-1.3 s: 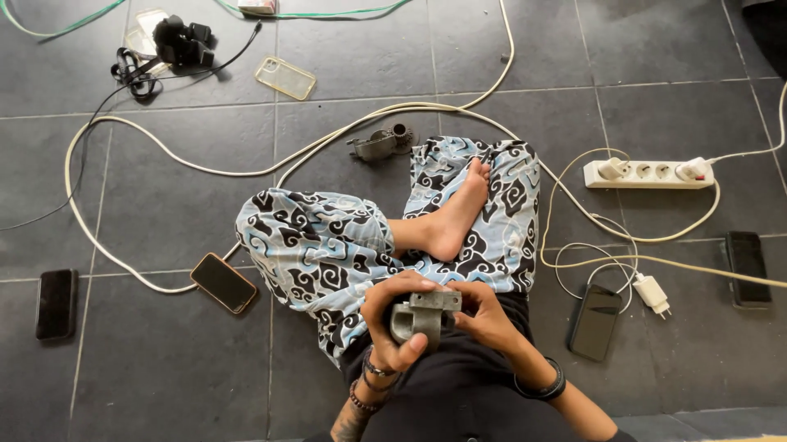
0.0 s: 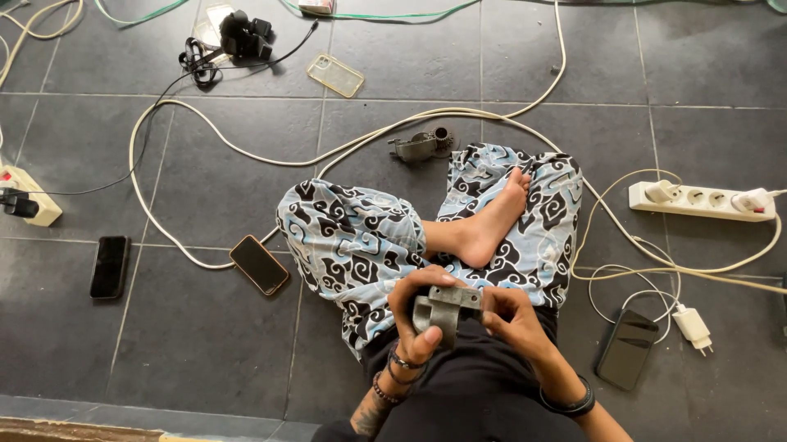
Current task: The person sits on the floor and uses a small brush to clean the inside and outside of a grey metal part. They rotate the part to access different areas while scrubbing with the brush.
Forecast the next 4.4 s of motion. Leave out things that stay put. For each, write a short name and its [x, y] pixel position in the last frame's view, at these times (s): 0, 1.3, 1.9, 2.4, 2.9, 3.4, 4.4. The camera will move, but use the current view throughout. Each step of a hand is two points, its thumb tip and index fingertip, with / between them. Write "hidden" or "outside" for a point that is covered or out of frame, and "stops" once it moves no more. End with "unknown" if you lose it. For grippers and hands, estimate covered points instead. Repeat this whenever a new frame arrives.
large grey metal housing: [441, 313] [441, 308] [417, 233] [432, 182] [446, 217] [435, 217] [442, 230]
small black brush: hidden [463, 327] [522, 248] [546, 244] [497, 269] [492, 276] [508, 277]
left hand: [438, 329]/[451, 282] [428, 317]/[447, 275] [379, 215]/[416, 200] [400, 202]/[409, 108] [416, 230]/[428, 153] [417, 229]/[425, 168] [408, 250]/[417, 169]
right hand: [483, 316]/[495, 325] [473, 337]/[492, 338] [526, 256]/[516, 260] [550, 259]/[545, 246] [505, 287]/[523, 262] [498, 287]/[492, 264] [510, 286]/[505, 267]

